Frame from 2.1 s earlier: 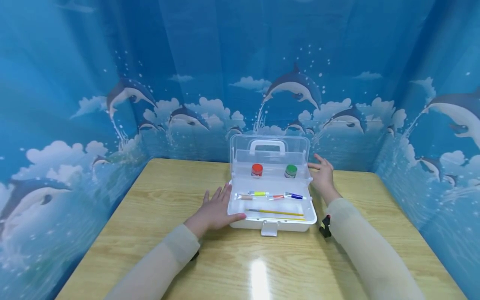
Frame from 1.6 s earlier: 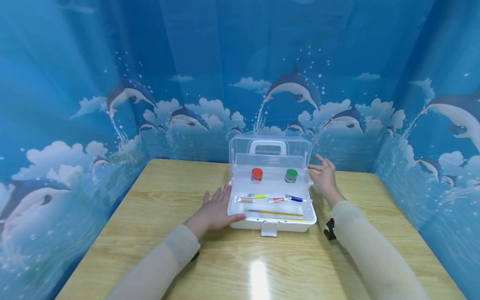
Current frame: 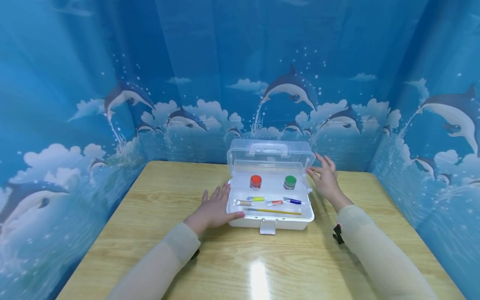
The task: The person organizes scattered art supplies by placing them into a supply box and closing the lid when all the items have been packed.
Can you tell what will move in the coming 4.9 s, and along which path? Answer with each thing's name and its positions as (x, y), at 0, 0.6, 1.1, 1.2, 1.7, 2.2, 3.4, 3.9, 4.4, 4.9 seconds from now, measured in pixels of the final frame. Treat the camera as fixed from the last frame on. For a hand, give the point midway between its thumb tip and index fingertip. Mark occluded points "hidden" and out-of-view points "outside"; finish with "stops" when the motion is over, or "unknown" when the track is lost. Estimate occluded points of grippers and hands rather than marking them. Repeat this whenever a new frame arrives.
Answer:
right hand: (307, 170) (308, 174) (308, 177) (308, 177) (309, 179) (310, 182) (307, 187) (307, 189) (306, 192) (310, 188)

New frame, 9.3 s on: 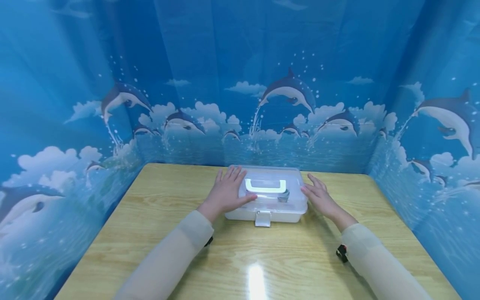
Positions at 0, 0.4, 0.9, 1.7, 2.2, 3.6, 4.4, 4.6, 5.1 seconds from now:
right hand: (302, 186) (303, 185) (299, 191) (276, 215) (274, 217) (270, 230) (272, 218) (272, 216) (270, 212)

